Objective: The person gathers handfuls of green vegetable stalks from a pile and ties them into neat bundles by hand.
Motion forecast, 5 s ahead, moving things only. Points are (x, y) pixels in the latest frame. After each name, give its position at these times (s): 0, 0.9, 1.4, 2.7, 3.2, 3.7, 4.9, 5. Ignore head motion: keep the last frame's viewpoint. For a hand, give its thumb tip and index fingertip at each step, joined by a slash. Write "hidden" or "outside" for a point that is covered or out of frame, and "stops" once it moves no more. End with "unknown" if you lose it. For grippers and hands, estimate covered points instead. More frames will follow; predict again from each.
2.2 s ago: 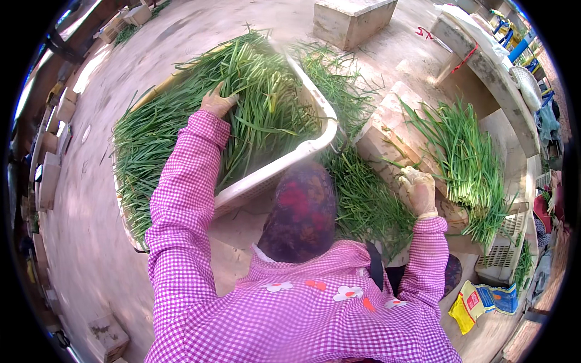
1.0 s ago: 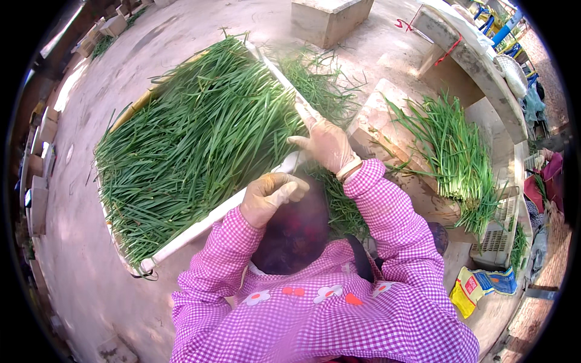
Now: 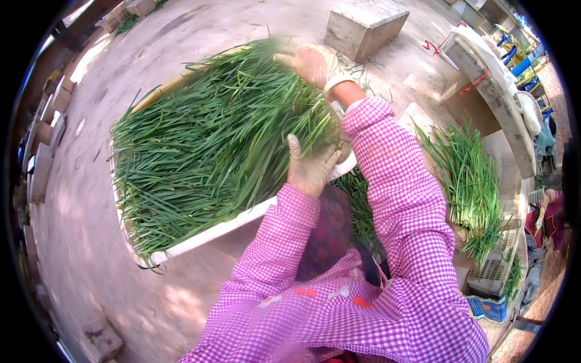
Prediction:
large bunch of green chives: (277, 113) (274, 127) (290, 134) (455, 174) (452, 161) (464, 171) stops
left hand: (289, 135)/(321, 133) (274, 140)/(311, 121) (281, 162)/(315, 139) (452, 177)/(442, 172) (439, 195)/(433, 178) (255, 107)/(244, 93) (254, 75)/(247, 44) (258, 74)/(249, 45)
right hand: (278, 58)/(286, 53) (277, 102)/(290, 108) (311, 116)/(324, 111) (486, 212)/(490, 219) (468, 190)/(481, 183) (424, 173)/(433, 160) (322, 146)/(325, 135) (322, 146)/(325, 135)

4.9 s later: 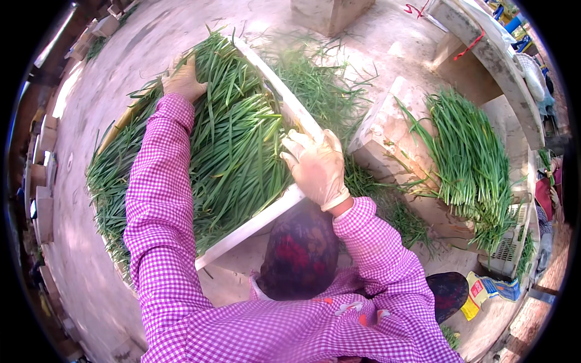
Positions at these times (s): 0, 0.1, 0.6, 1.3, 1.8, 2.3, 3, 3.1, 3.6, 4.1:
handful of green chive stalks: (195, 95) (199, 91) (205, 81) (170, 134) (199, 204) (174, 213) (454, 157) (484, 155) (448, 103) (450, 112)
left hand: (205, 83)/(189, 52) (210, 80)/(193, 51) (207, 76)/(197, 62) (169, 151)/(158, 116) (193, 239)/(176, 209) (183, 250)/(199, 226) (426, 217)/(429, 188) (448, 211)/(449, 183) (440, 154)/(440, 135) (462, 154)/(459, 131)
right hand: (286, 156)/(289, 141) (286, 156)/(288, 141) (286, 153)/(288, 139) (266, 153)/(267, 133) (219, 194)/(210, 194) (196, 236)/(192, 191) (489, 222)/(495, 165) (500, 212)/(508, 166) (456, 148)/(465, 122) (439, 155)/(442, 129)

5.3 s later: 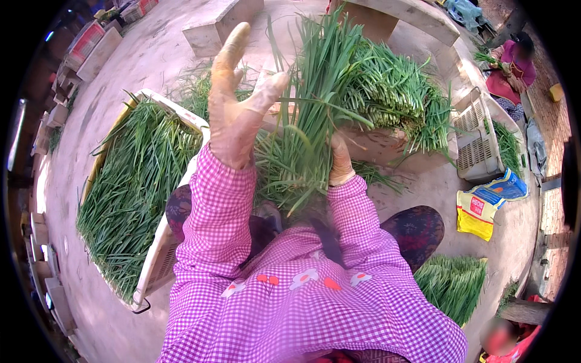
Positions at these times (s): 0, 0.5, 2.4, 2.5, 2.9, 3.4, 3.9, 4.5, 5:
handful of green chive stalks: (318, 104) (333, 90) (274, 105) (275, 107) (265, 113) (269, 113) (276, 107) (261, 114) (255, 114)
small bunch of green chives: hidden hidden hidden hidden (460, 66) (434, 105) (434, 105) (434, 105) hidden
left hand: (282, 81)/(252, 45) (315, 159)/(309, 136) (284, 156)/(280, 146) (283, 155)/(279, 146) (277, 157)/(277, 151) (284, 155)/(287, 146) (291, 153)/(293, 148) (285, 147)/(290, 143) (275, 142)/(283, 133)
right hand: (329, 134)/(314, 122) (361, 122)/(338, 109) (304, 144)/(309, 122) (306, 144)/(311, 119) (437, 105)/(438, 90) (427, 105)/(441, 95) (304, 137)/(306, 141) (290, 168)/(300, 148) (293, 172)/(299, 157)

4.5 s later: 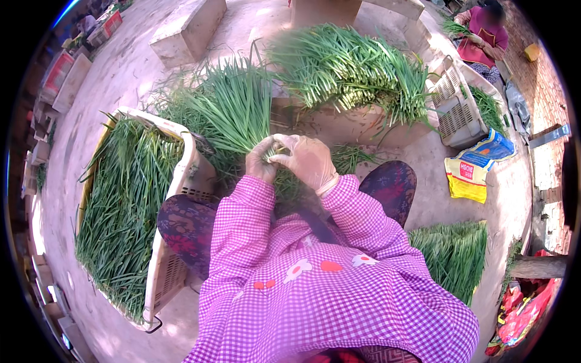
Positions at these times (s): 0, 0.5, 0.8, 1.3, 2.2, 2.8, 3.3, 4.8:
handful of green chive stalks: (238, 111) (232, 111) (231, 111) (234, 112) (242, 107) (233, 94) (246, 84) (232, 145)
left hand: (266, 139)/(270, 135) (255, 135)/(262, 126) (252, 134)/(261, 123) (257, 135)/(263, 124) (268, 139)/(277, 129) (267, 138)/(254, 128) (288, 149)/(245, 123) (211, 133)/(210, 124)
right hand: (274, 157)/(281, 136) (277, 160)/(281, 146) (299, 143)/(298, 147) (298, 143)/(306, 142) (276, 145)/(276, 149) (302, 145)/(312, 123) (257, 122)/(252, 113) (321, 135)/(326, 108)

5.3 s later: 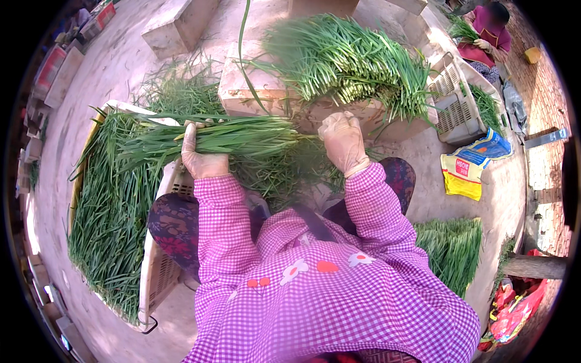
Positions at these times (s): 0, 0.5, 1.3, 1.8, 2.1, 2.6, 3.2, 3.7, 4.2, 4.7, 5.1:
handful of green chive stalks: (218, 138) (224, 130) (232, 124) (225, 120) (236, 124) (232, 124) (230, 135) (234, 135) (227, 132) (223, 131) (218, 125)
left hand: (191, 127)/(188, 120) (195, 131)/(188, 124) (214, 128)/(203, 122) (195, 131)/(193, 116) (212, 135)/(198, 129) (204, 133)/(192, 127) (204, 132)/(200, 123) (207, 135)/(203, 123) (196, 133)/(191, 122) (191, 132)/(188, 122) (178, 136)/(185, 119)
right hand: (330, 134)/(326, 130) (299, 118)/(291, 115) (309, 117)/(302, 112) (404, 106)/(402, 94) (312, 114)/(308, 110) (358, 114)/(351, 106) (327, 104)/(318, 105) (298, 118)/(301, 98) (316, 119)/(314, 115) (323, 125)/(326, 103) (333, 125)/(343, 111)

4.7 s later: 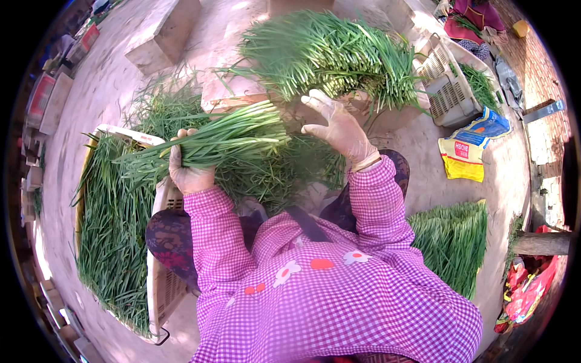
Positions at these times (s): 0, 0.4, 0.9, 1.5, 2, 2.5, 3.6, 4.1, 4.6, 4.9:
handful of green chive stalks: (209, 142) (204, 137) (202, 138) (202, 132) (204, 132) (204, 133) (204, 140) (206, 143) (210, 150) (209, 151)
left hand: (178, 148)/(174, 139) (166, 153)/(171, 135) (165, 154)/(168, 138) (162, 153)/(170, 137) (163, 153)/(170, 139) (161, 154)/(168, 139) (167, 156)/(165, 139) (183, 154)/(168, 151) (188, 150)/(180, 141) (177, 149)/(172, 143)
right hand: (306, 125)/(307, 102) (318, 123)/(328, 107) (300, 125)/(304, 125) (293, 116)/(286, 116) (260, 136)/(256, 138) (255, 139)/(254, 119) (268, 124)/(265, 115) (266, 130)/(255, 123) (273, 132)/(277, 111) (304, 111)/(291, 108)

